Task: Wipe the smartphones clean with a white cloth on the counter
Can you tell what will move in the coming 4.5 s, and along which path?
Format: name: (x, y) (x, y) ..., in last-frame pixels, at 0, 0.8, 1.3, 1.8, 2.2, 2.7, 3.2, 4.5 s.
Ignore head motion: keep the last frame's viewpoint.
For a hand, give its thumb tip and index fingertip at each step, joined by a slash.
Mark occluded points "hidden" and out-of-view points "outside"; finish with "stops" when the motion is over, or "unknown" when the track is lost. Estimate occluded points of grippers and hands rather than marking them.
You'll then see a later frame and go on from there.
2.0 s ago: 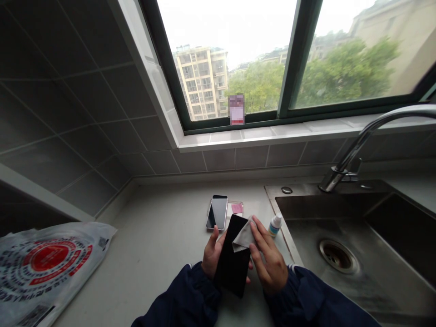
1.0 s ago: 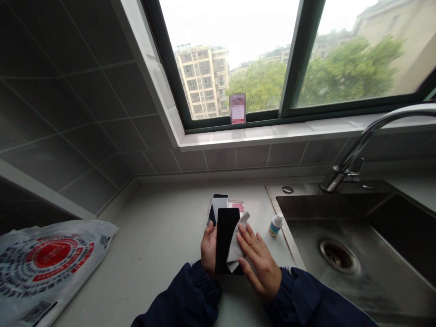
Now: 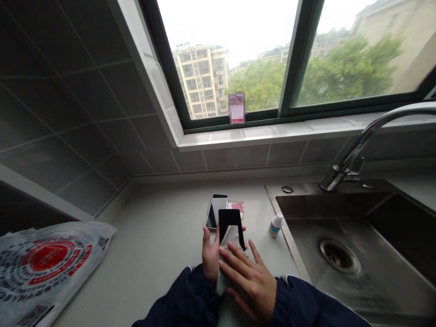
white smartphone: (232, 242) (241, 260) (231, 243) (221, 236) (227, 243) (221, 237) (236, 247) (226, 240)
white cleaning cloth: (229, 256) (249, 236) (229, 254) (234, 248) (228, 254) (232, 250) stops
left hand: (207, 225)/(233, 219) (230, 241)/(250, 232) (209, 225)/(235, 221) (203, 222)/(231, 217) (205, 224)/(241, 226) (202, 224)/(232, 220) (213, 226)/(243, 229) (208, 222)/(228, 214)
right hand: (235, 283)/(219, 263) (244, 256)/(245, 229) (231, 280)/(221, 257) (237, 269)/(227, 262) (230, 290)/(216, 270) (236, 279)/(223, 268) (230, 283)/(220, 257) (237, 271)/(228, 248)

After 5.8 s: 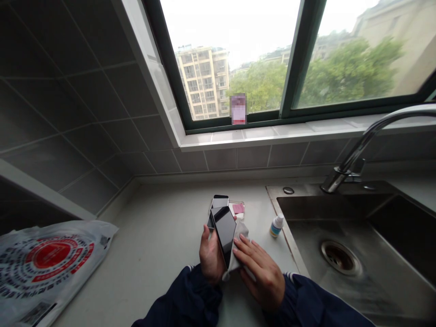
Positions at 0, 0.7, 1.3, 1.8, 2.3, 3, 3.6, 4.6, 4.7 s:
white smartphone: (226, 235) (231, 227) (236, 222) (227, 231) (221, 233) (229, 241) (230, 242) stops
white cleaning cloth: (238, 248) (244, 253) (250, 255) (243, 267) (238, 279) (236, 254) (234, 252) (234, 249) (229, 256)
left hand: (206, 224)/(230, 216) (221, 227)/(221, 213) (216, 223)/(220, 210) (208, 224)/(233, 216) (202, 222)/(234, 225) (212, 222)/(239, 218) (216, 224)/(239, 219) (219, 226)/(245, 226) (215, 223)/(247, 231)
right hand: (246, 264)/(233, 250) (252, 257)/(244, 237) (252, 239)/(247, 233) (243, 249)/(236, 250) (241, 253)/(245, 268) (237, 283)/(227, 251) (240, 268)/(230, 247) (238, 271)/(230, 247) (234, 280)/(225, 256)

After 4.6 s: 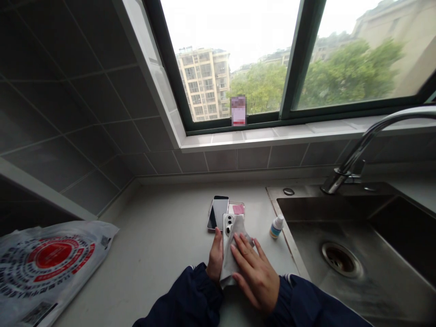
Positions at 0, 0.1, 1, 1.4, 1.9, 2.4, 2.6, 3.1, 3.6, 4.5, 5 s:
white smartphone: (233, 247) (230, 246) (236, 249) (240, 256) (243, 263) (242, 261) (239, 254) (239, 253) (241, 256) (231, 246) (231, 246)
white cleaning cloth: (234, 250) (229, 257) (229, 266) (233, 253) (240, 237) (240, 238) (243, 238) (242, 236) (242, 235) (234, 257) (232, 264)
left hand: (219, 227)/(245, 227) (215, 224)/(247, 232) (212, 226)/(251, 242) (220, 231)/(250, 239) (227, 237)/(248, 232) (225, 234)/(247, 226) (220, 229)/(245, 223) (222, 228)/(244, 223) (223, 231)/(250, 228) (212, 223)/(240, 225) (211, 223)/(239, 224)
right hand: (237, 272)/(230, 248) (233, 281)/(225, 257) (233, 291)/(221, 270) (235, 276)/(228, 250) (242, 261)/(235, 238) (248, 252)/(245, 229) (249, 253)/(242, 234) (246, 254)/(241, 232) (246, 253)/(245, 228) (239, 274)/(230, 261) (237, 285)/(227, 271)

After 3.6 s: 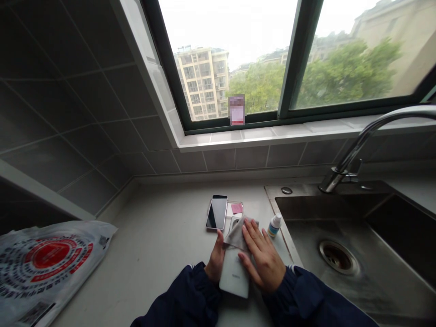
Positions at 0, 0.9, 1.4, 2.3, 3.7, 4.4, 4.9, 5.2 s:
white smartphone: (238, 254) (230, 245) (229, 244) (231, 246) (239, 268) (237, 261) (233, 253) (231, 248)
white cleaning cloth: (240, 233) (232, 256) (230, 262) (230, 254) (236, 240) (232, 242) (229, 255) (230, 257)
left hand: (222, 229)/(248, 226) (210, 222)/(238, 223) (209, 222)/(238, 223) (211, 223)/(240, 223) (225, 232)/(250, 233) (224, 227)/(247, 233) unknown
right hand: (244, 252)/(243, 227) (237, 272)/(228, 259) (235, 283)/(225, 270) (238, 269)/(228, 250) (242, 256)/(236, 232) (237, 268)/(227, 248) (237, 279)/(227, 269) (237, 275)/(230, 269)

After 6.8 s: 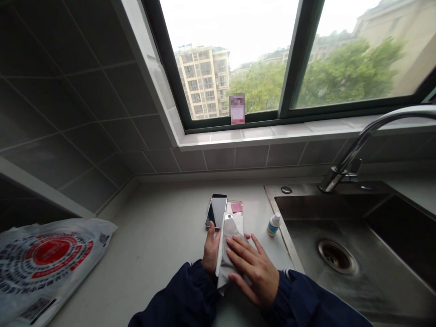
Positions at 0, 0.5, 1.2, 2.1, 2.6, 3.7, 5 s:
white smartphone: (230, 245) (231, 246) (238, 254) (238, 264) (233, 247) (228, 244) (228, 243)
white cleaning cloth: (230, 253) (228, 263) (229, 251) (237, 236) (238, 237) (226, 261) (231, 250)
left hand: (215, 221)/(243, 222) (212, 222)/(244, 233) (218, 226)/(250, 237) (225, 231)/(251, 228) (213, 222)/(236, 216) (207, 221)/(232, 218) (209, 221)/(230, 215)
right hand: (234, 272)/(225, 252) (229, 297)/(219, 277) (234, 274)/(224, 253) (246, 248)/(242, 226) (243, 251)/(239, 231) (232, 281)/(219, 267) (241, 258)/(231, 242)

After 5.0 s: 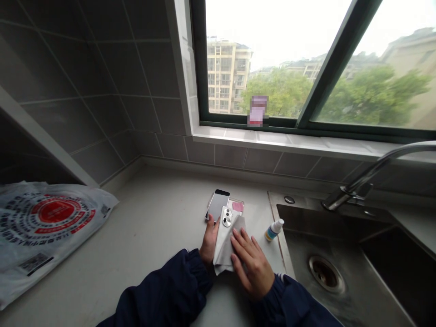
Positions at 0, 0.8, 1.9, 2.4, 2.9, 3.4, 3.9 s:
white smartphone: (227, 238) (227, 238) (226, 236) (228, 235) (224, 231) (221, 231) (227, 234)
white cleaning cloth: (230, 246) (229, 245) (224, 256) (228, 249) (231, 245) (229, 247) (228, 247)
left hand: (212, 213)/(233, 212) (212, 214)/(233, 211) (211, 213)/(233, 214) (210, 215)/(241, 222) (208, 213)/(234, 213) (206, 210)/(233, 210) (210, 213)/(239, 220)
right hand: (237, 255)/(230, 237) (236, 258)/(230, 237) (227, 273)/(220, 254) (233, 265)/(224, 253) (236, 259)/(228, 253) (234, 261)/(224, 256) (233, 263)/(225, 254)

